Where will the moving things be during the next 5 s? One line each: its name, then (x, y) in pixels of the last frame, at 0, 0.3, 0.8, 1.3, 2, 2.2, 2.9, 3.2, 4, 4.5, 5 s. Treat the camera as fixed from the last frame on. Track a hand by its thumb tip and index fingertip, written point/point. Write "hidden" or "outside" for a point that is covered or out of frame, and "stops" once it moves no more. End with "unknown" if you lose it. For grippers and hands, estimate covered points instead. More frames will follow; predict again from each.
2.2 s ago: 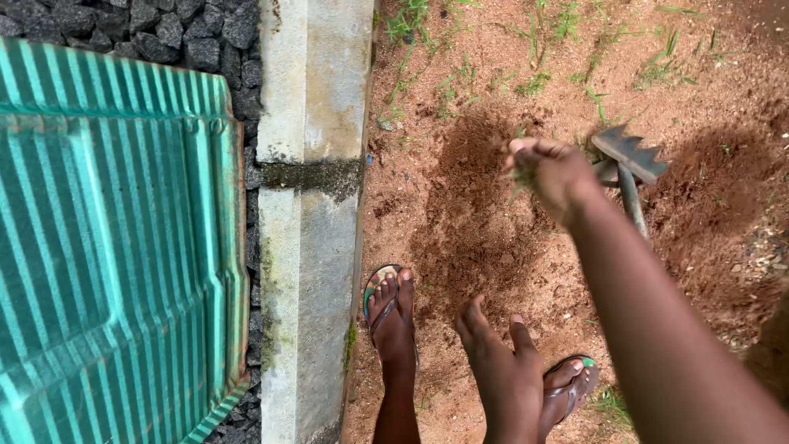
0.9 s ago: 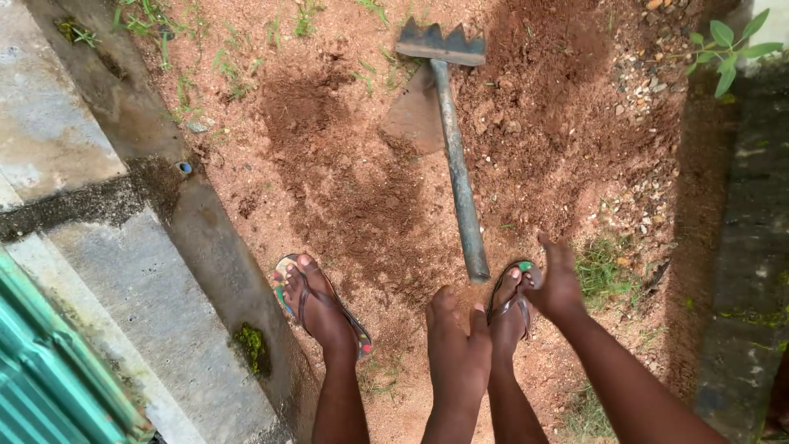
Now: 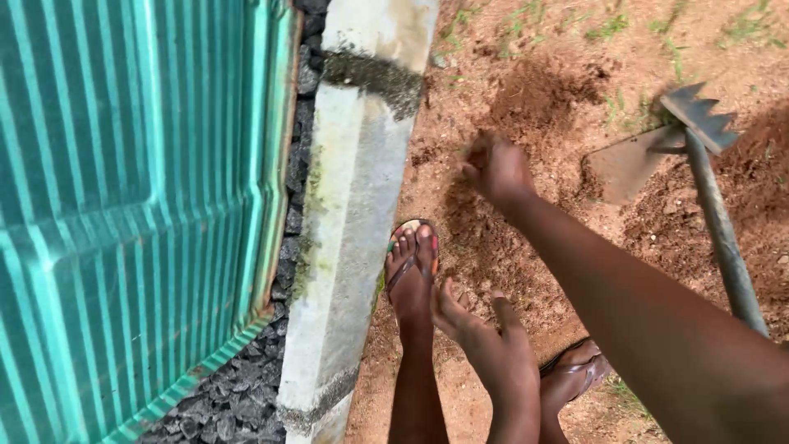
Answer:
small bunch of thin grass weeds: hidden hidden hidden hidden (533, 14) (532, 12) (611, 33) (488, 61) hidden hidden hidden
left hand: (430, 244)/(410, 230) (434, 238)/(428, 215) (465, 237)/(444, 226) outside outside outside outside outside outside stops
right hand: (467, 168)/(477, 158) (464, 140)/(465, 142) (516, 121)/(514, 117) (561, 100)/(571, 95) (530, 39)/(546, 16) (528, 34)/(543, 14) (601, 43)/(599, 42) (479, 70)/(481, 53) outside/(440, 8) (451, 14)/(439, 40) (436, 35)/(448, 19)

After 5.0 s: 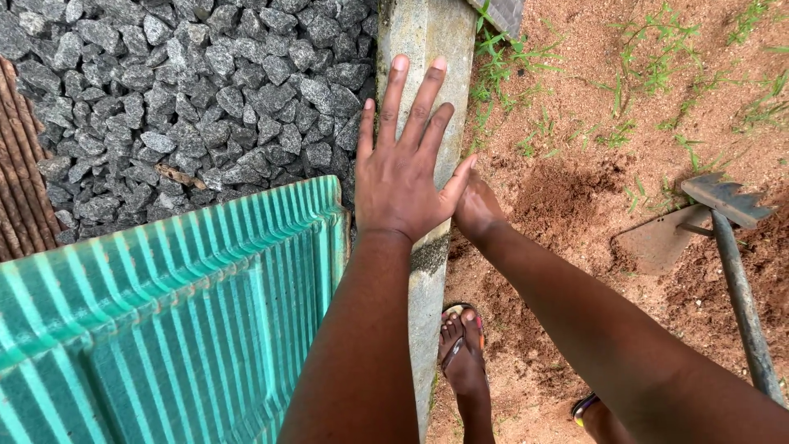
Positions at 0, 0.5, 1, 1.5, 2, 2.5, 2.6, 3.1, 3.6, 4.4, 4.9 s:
metal hand hoe with toothed rake head: (724, 241) (724, 241) (724, 241) (724, 241) (724, 241) (724, 241) (724, 241) (717, 315) outside outside outside
small bunch of thin grass weeds: hidden hidden (552, 207) (575, 262) hidden hidden hidden hidden hidden hidden hidden
left hand: (473, 159)/(444, 108) (474, 158)/(445, 109) (477, 161)/(452, 112) (480, 161)/(459, 116) (505, 194)/(495, 148) (654, 405)/(645, 388) (648, 413)/(639, 400) (661, 418)/(635, 377) (654, 368)/(610, 329) (525, 254)/(488, 246) (527, 254)/(485, 246)
right hand: (453, 186)/(458, 168) (454, 188)/(461, 196) (550, 219)/(550, 227) (570, 267)/(562, 256) (691, 407)/(685, 401) outside outside/(760, 434) (701, 319)/(688, 327) outside outside outside

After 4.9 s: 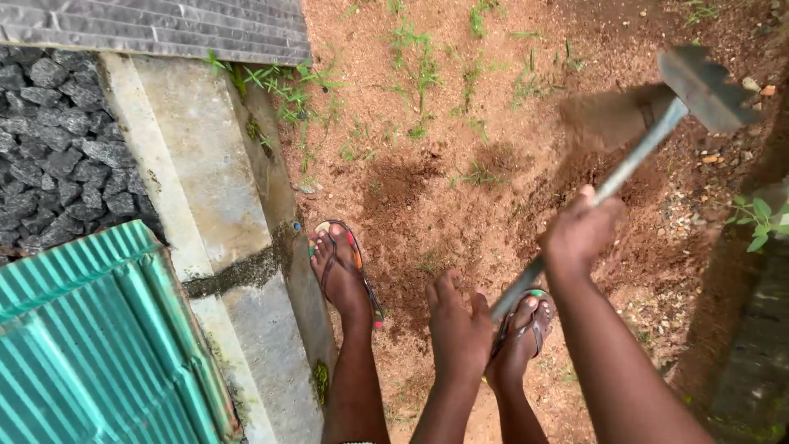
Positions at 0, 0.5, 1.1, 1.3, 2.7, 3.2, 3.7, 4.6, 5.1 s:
metal hand hoe with toothed rake head: (641, 150) (543, 160) (547, 162) (553, 151) (541, 154) (574, 111) (578, 157) (491, 279) (491, 279)
right hand: (584, 187)/(587, 201) (538, 193)/(550, 196) (533, 195)/(549, 198) (540, 197)/(552, 198) (541, 183)/(549, 191) (557, 162)/(566, 170) (551, 213)/(555, 224) (484, 205)/(507, 203) (495, 179)/(493, 180)

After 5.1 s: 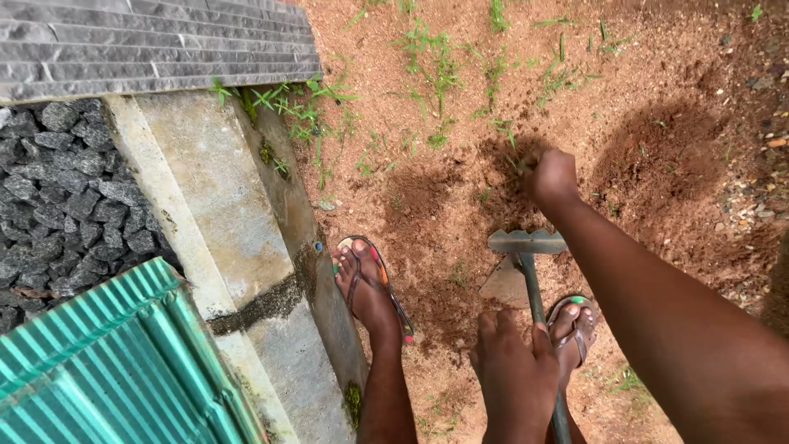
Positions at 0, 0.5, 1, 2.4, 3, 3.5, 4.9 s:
grass clump with soil on its roots: (520, 166) (512, 167) (592, 149) (544, 143) (570, 181) hidden hidden
left hand: (359, 242)/(341, 248) (359, 242)/(342, 248) (359, 243)/(342, 246) (362, 243)/(346, 248) (362, 244)/(342, 249) (375, 245)/(346, 243) (342, 248)/(327, 248)
right hand: (524, 170)/(522, 172) (527, 171)/(515, 179) (597, 145)/(595, 137) (544, 151)/(548, 149) (584, 193)/(591, 193) (677, 361)/(691, 365) (475, 153)/(505, 133)

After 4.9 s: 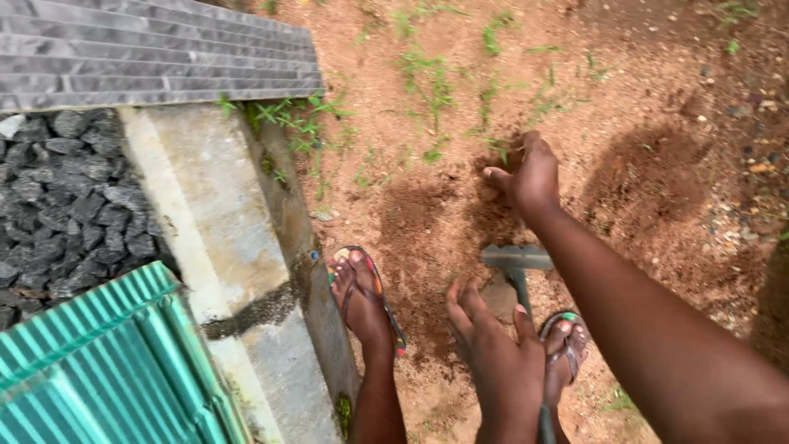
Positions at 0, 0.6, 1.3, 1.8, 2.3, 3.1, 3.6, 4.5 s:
handful of green weed sprigs: (498, 147) (511, 134) (539, 110) (564, 154) (524, 116) (537, 96) (599, 148) (563, 120)
right hand: (489, 170)/(519, 153) (515, 140)/(519, 144) (546, 126)/(541, 140) (569, 164)/(580, 150) (524, 122)/(531, 121) (556, 108)/(557, 114) (622, 151)/(624, 161) (568, 129)/(575, 129)

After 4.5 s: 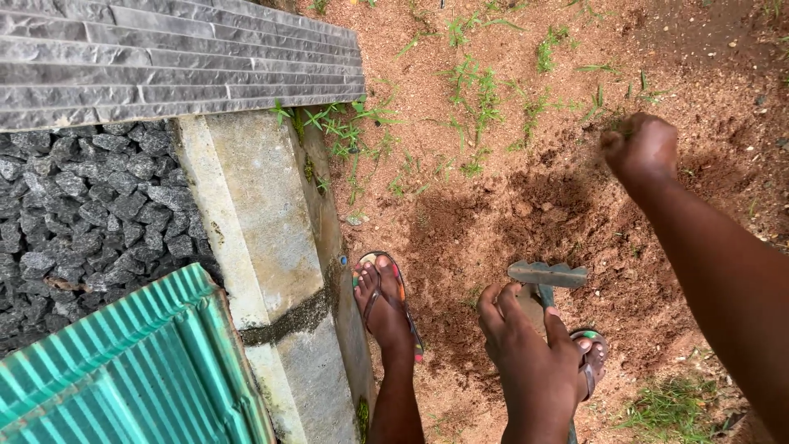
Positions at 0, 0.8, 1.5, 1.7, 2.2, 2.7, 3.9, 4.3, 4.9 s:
handful of green weed sprigs: (609, 133) (627, 114) (663, 150) (687, 241) (667, 426) hidden hidden hidden hidden
left hand: (382, 262)/(368, 262) (384, 261)/(366, 264) (384, 264)/(363, 264) (384, 265)/(362, 262) (540, 346)/(513, 320) (622, 394)/(590, 365) (619, 394)/(591, 366) (613, 391)/(584, 364) (599, 387)/(574, 363)
right hand: (610, 141)/(617, 141) (629, 125)/(633, 117) (672, 154)/(672, 159) (675, 236)/(680, 259) (660, 426)/(693, 421) (615, 261)/(631, 257) (620, 244)/(618, 237) (588, 252)/(587, 255) (569, 252)/(566, 255)

